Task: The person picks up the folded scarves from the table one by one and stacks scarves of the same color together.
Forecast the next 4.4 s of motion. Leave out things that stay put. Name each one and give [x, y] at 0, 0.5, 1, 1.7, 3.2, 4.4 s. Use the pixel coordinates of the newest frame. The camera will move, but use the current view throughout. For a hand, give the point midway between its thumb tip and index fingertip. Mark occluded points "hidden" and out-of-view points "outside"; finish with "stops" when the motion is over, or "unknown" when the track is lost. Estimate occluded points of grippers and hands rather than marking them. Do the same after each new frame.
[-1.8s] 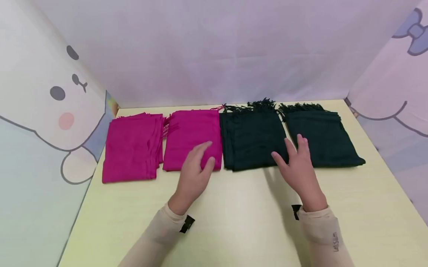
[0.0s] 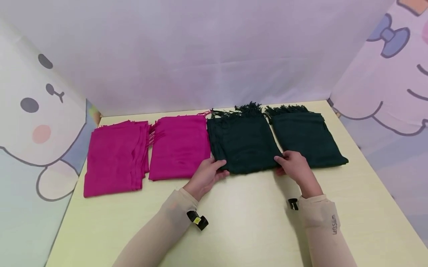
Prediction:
left hand: [226, 161] [225, 165] [224, 171] [225, 175] [288, 162] [298, 162]
right hand: [279, 160] [283, 164] [283, 169] [297, 166] unknown

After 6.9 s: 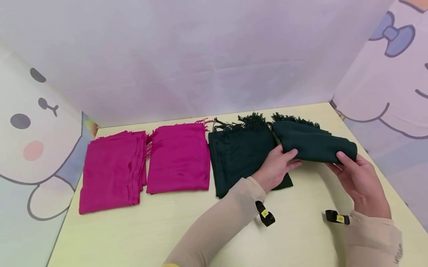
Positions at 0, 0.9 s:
folded dark green scarf: [313, 142] [306, 130]
left hand: [300, 147] [289, 134]
right hand: [342, 151] [336, 132]

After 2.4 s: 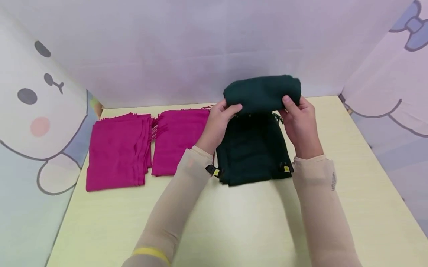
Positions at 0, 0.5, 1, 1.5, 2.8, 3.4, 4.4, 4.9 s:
folded dark green scarf: [262, 94] [261, 120] [259, 133] [257, 139] [255, 146] stops
left hand: [242, 98] [245, 124] [247, 145] [246, 157] [242, 169] [212, 159] [148, 154] [161, 160]
right hand: [287, 91] [285, 118] [284, 137] [286, 149] [286, 160] [276, 150] [210, 161] [209, 162]

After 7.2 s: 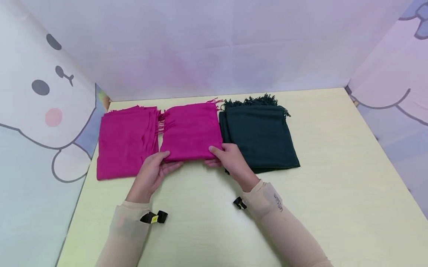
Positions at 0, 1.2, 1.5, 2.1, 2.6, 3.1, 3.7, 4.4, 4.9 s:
folded magenta scarf: [191, 132] [192, 141] stops
left hand: [170, 153] [171, 166] [166, 163] [146, 158] [102, 159] [91, 167] [92, 164] [104, 160] [102, 150]
right hand: [209, 149] [212, 164] [213, 164] [212, 153] [198, 148] [174, 154] [153, 162] stops

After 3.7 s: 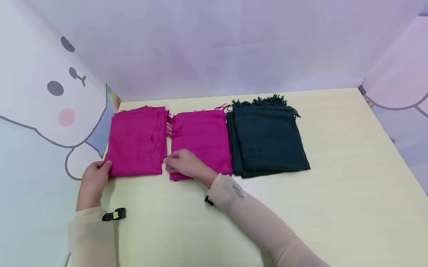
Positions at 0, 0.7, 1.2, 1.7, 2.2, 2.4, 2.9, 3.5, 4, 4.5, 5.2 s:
left hand: [102, 163] [114, 159] [112, 149] [113, 149] [114, 153] [118, 156] [118, 155] [119, 157] [119, 152] [110, 147] [105, 145]
right hand: [161, 162] [160, 160] [160, 160] [159, 155] [153, 154] [154, 155] [155, 156] [153, 148] [154, 140] [151, 137] [154, 131]

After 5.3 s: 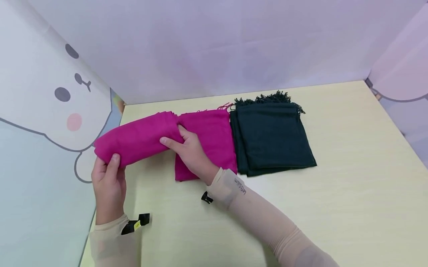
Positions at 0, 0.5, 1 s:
folded magenta scarf: [138, 139] [146, 128] [165, 111]
left hand: [112, 148] [120, 136] [138, 118]
right hand: [159, 132] [169, 118] [189, 103]

